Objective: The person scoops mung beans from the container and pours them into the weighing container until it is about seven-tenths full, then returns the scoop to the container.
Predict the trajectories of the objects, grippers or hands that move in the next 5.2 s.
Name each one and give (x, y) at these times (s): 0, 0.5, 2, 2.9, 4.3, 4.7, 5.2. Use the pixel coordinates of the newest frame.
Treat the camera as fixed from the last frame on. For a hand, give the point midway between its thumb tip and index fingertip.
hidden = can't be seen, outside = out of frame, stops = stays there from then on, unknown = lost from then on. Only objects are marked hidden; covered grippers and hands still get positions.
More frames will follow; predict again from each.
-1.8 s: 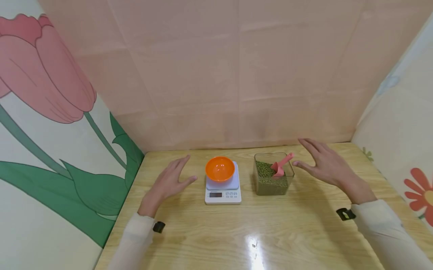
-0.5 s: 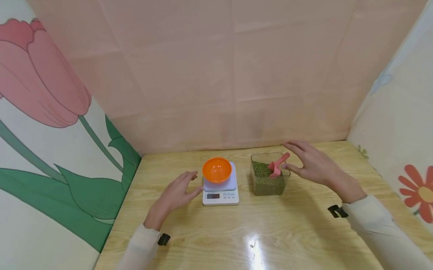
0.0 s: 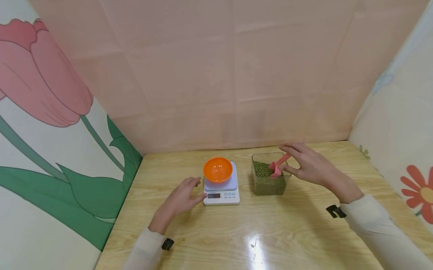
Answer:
left hand: (212, 187) (213, 194) (218, 199) stops
right hand: (290, 158) (289, 159) (287, 168) (289, 168) (295, 163) (297, 159) (293, 160)

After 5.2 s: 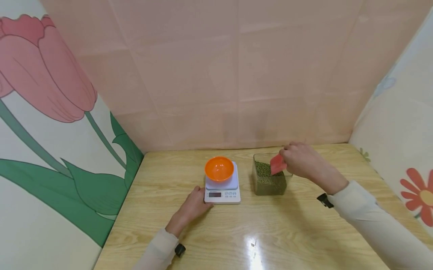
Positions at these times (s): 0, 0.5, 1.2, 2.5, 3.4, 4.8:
pink plastic scoop: (279, 163) (276, 165) (274, 165) (271, 166) stops
right hand: (295, 160) (291, 162) (289, 164) (284, 167) stops

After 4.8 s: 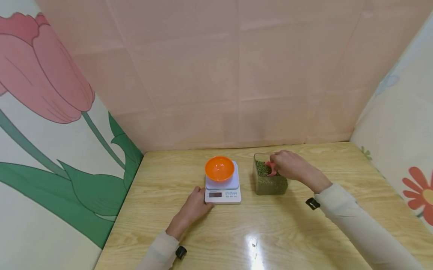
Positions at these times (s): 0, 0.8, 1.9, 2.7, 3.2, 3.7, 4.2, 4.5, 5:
pink plastic scoop: (272, 167) (274, 166) (276, 166) (276, 165) (276, 164) (276, 162) (277, 160) stops
right hand: (282, 168) (285, 167) (288, 166) (288, 164) (289, 164) (290, 161) (291, 161) (292, 160) (294, 157)

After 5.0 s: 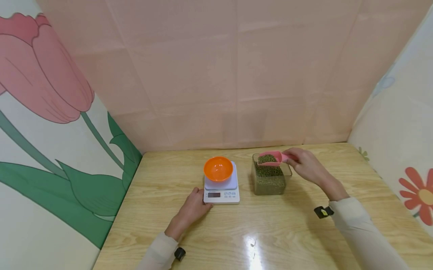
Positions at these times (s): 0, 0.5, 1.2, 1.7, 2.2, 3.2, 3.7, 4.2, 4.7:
pink plastic scoop: (276, 157) (273, 155) (262, 154) (256, 153) (249, 154) (239, 158) stops
right hand: (292, 157) (289, 155) (277, 153) (270, 154) (263, 154) (253, 158) stops

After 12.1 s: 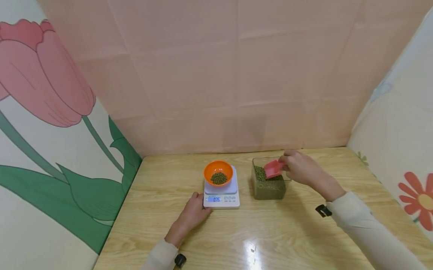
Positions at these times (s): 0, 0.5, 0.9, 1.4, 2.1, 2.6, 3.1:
right hand: (290, 167) (287, 167) (285, 168) (282, 169) stops

